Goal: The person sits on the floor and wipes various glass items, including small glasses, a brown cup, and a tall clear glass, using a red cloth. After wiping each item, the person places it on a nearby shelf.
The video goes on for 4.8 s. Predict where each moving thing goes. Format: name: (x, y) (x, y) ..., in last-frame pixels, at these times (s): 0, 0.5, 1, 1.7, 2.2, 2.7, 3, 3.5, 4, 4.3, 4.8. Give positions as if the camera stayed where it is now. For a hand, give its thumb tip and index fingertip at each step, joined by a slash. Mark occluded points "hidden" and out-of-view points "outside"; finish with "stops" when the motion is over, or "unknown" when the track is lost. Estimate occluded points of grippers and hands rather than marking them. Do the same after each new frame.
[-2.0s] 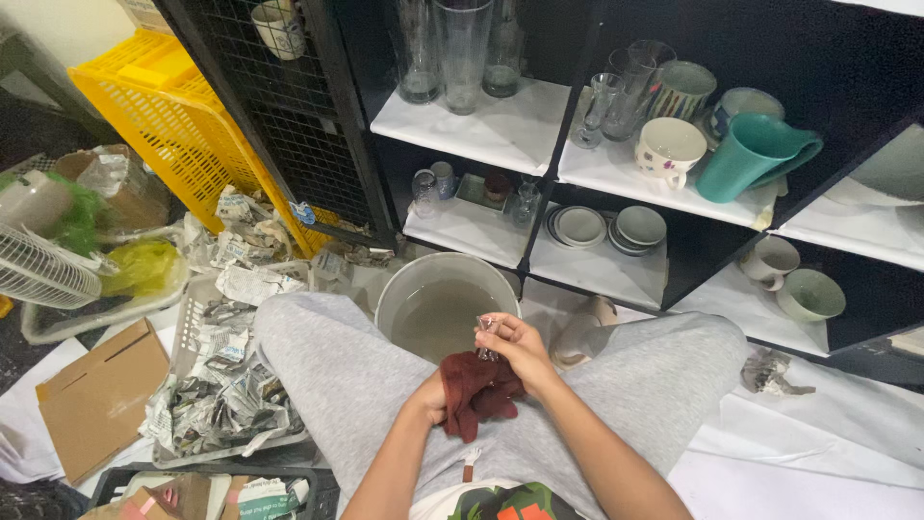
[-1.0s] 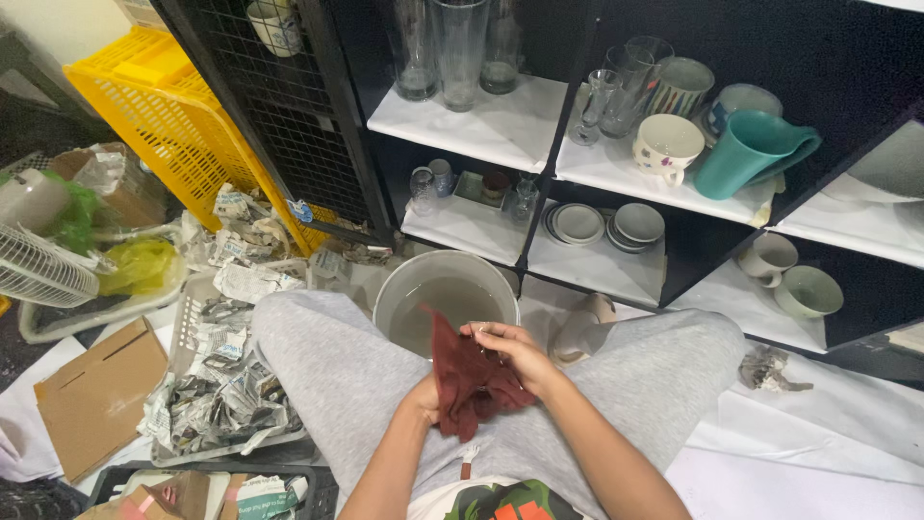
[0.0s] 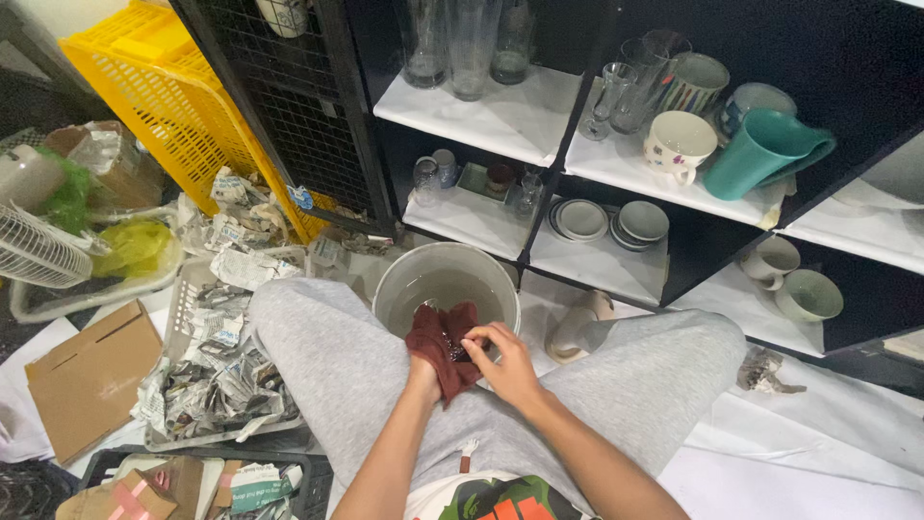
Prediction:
dark red cloth: (439, 344) (436, 341) (440, 344) (452, 340) (459, 357) (465, 362) (463, 356) (461, 348) (459, 354) (457, 365) (449, 339)
small clear stemmed glass: (462, 350) (463, 339) (467, 340) (492, 328) (487, 329) (492, 335) (496, 335) (500, 348) (485, 337) (488, 345) (482, 337)
left hand: (428, 313)/(447, 311) (434, 313)/(459, 295) (436, 310)/(455, 312) (467, 320)/(476, 323) (470, 333)/(488, 335) (477, 347)/(495, 342) (477, 360)/(478, 336) (480, 362)/(478, 335) (464, 337)/(472, 332) (460, 333)/(479, 344) (467, 333)/(465, 316)
right hand: (466, 345)/(469, 336) (457, 355)/(467, 331) (459, 348)/(473, 355) (495, 327)/(506, 329) (509, 317)/(515, 319) (515, 321)/(513, 323) (516, 321)/(518, 347) (504, 332)/(513, 355) (500, 331)/(511, 337) (479, 344)/(494, 331) (495, 324)/(490, 353)

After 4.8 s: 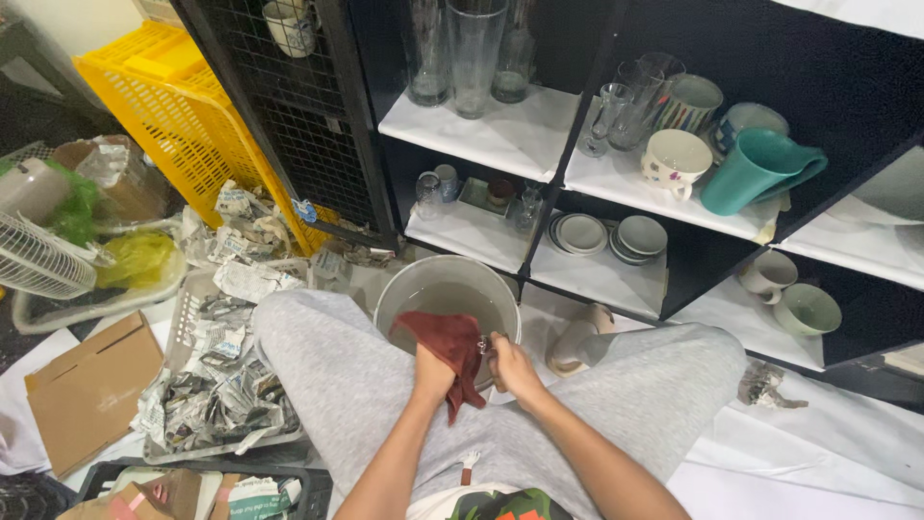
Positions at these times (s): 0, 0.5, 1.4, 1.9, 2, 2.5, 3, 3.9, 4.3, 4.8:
small clear stemmed glass: (484, 347) (481, 350) (478, 354) (476, 356) (478, 355) (551, 293) (625, 163) (627, 143) stops
left hand: (469, 342)/(466, 325) (457, 331)/(451, 317) (447, 329)/(442, 319) (459, 338)/(460, 333) (459, 338)/(465, 337) (424, 316)/(438, 308) (443, 326)/(445, 314) (473, 335)/(466, 324) (476, 332)/(468, 321) (457, 324)/(470, 319)
right hand: (496, 334)/(492, 362) (488, 338)/(469, 360) (475, 342)/(473, 350) (466, 365)/(482, 359) (468, 364)/(485, 356) (536, 297)/(551, 276) (607, 178)/(634, 164) (595, 172)/(632, 149) (570, 205)/(596, 180) (572, 208)/(617, 161)

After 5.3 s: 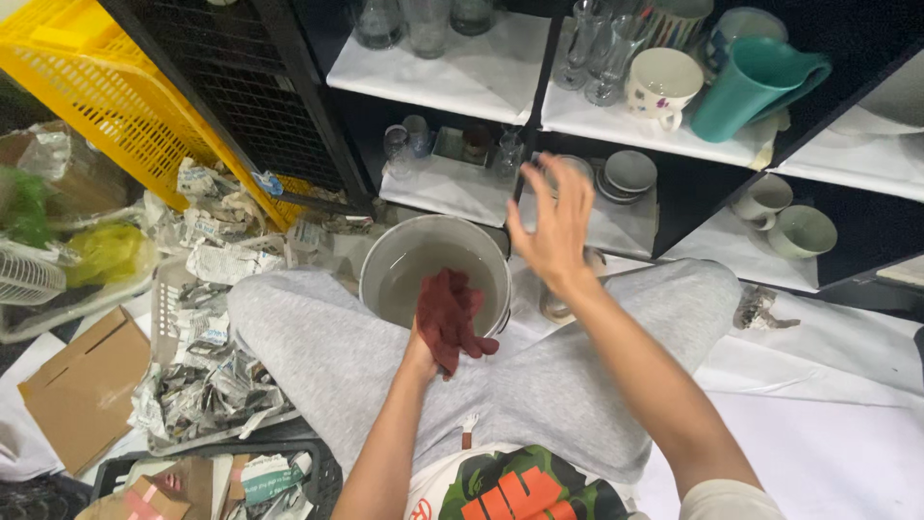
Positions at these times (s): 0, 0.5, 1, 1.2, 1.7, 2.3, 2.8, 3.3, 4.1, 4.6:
small clear stemmed glass: (507, 156) (507, 156) (507, 156) (499, 146) (489, 153) (421, 266) (433, 275) (447, 269) (455, 253) (455, 256)
left hand: (447, 289)/(461, 287) (425, 296)/(442, 286) (434, 308)/(439, 300) (437, 310)/(441, 302) (433, 303)/(442, 295) (452, 280)/(462, 278) (433, 275)/(455, 271) (451, 304)/(452, 285) (430, 284)/(441, 278) (430, 286)/(439, 280)
right hand: (512, 206)/(528, 169) (472, 260)/(482, 233) (479, 180)/(497, 169) (480, 181)/(496, 172) (481, 183)/(491, 166) (469, 274)/(464, 262) (454, 295)/(458, 268) (454, 284)/(458, 274) (478, 259)/(483, 233) (479, 268)/(480, 243)

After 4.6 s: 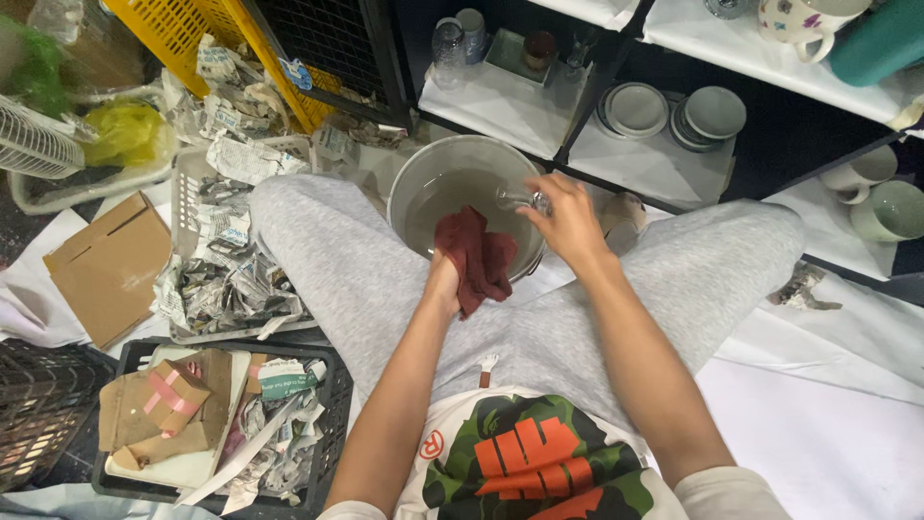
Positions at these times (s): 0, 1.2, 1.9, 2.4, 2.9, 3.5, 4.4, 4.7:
dark red cloth: (474, 257) (477, 263) (480, 276) (480, 286) (480, 285) (478, 284) (475, 257) (454, 258)
small clear stemmed glass: (521, 199) (515, 230) (520, 224) (521, 231) (520, 234) (517, 230) (512, 235) (516, 226)
left hand: (460, 230)/(469, 224) (472, 236)/(485, 219) (494, 227)/(524, 248) (488, 237)/(513, 265) (490, 234)/(504, 262) (477, 222)/(502, 245) (500, 268)/(501, 249) (488, 248)/(478, 222)
right hand: (520, 216)/(525, 188) (509, 247)/(509, 213) (496, 234)/(523, 217) (501, 242)/(525, 226) (499, 241)/(523, 229) (504, 234)/(509, 207) (531, 217)/(531, 239) (544, 205)/(543, 224)

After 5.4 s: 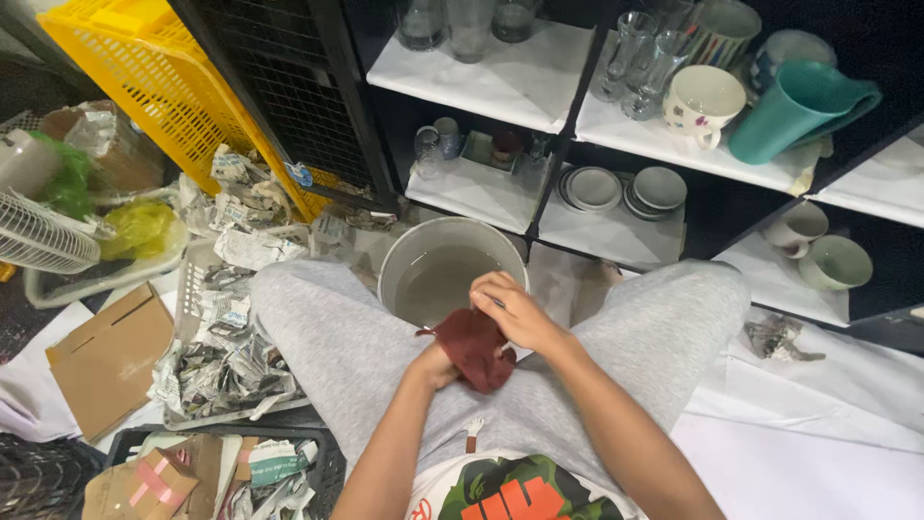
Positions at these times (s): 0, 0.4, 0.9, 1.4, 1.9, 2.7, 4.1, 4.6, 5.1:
dark red cloth: (475, 347) (475, 353) (466, 346) (445, 340) (443, 338) (438, 326) (471, 329) (472, 329) (468, 318)
small clear stemmed glass: (492, 303) (477, 306) (460, 309) (444, 312) (451, 318) (456, 315) (620, 90) (604, 96) (604, 96)
left hand: (489, 335)/(499, 332) (475, 319)/(490, 321) (469, 314)/(476, 315) (416, 300)/(443, 299) (422, 295)/(443, 296) (422, 293)/(445, 286) (454, 311)/(475, 308) (460, 309)/(477, 307) (453, 303)/(479, 300)
right hand: (475, 297)/(475, 305) (479, 289)/(459, 299) (472, 293)/(455, 295) (465, 332)/(457, 323) (490, 344)/(460, 332) (465, 336)/(474, 307) (604, 88)/(627, 79) (609, 138)/(614, 131) (503, 200)/(519, 178)

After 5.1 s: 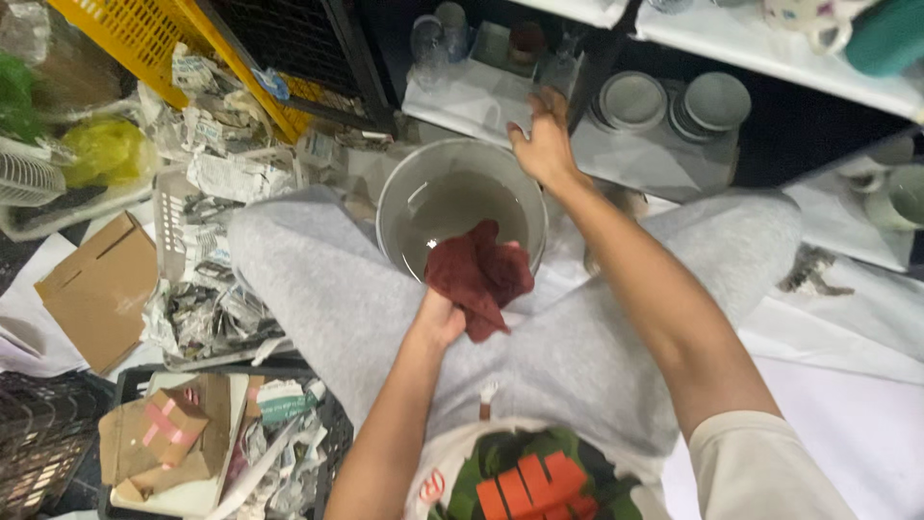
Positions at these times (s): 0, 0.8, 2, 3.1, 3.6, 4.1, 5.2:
dark red cloth: (476, 274) (474, 287) (473, 278) (479, 300) (468, 293) (458, 279) (466, 284)
small clear stemmed glass: (563, 61) (560, 65) (466, 243) (469, 248) (439, 246) (435, 254) (428, 257)
left hand: (459, 259)/(488, 252) (459, 269)/(483, 264) (495, 265)/(497, 256) (476, 265)/(494, 265) (465, 260)/(472, 259) (468, 262)/(470, 247) (479, 268)/(486, 247)
right hand: (513, 127)/(532, 98) (529, 98)/(543, 84) (508, 272)/(502, 253) (490, 296)/(500, 277) (481, 310)/(478, 255) (491, 293)/(492, 270) (483, 296)/(483, 266)

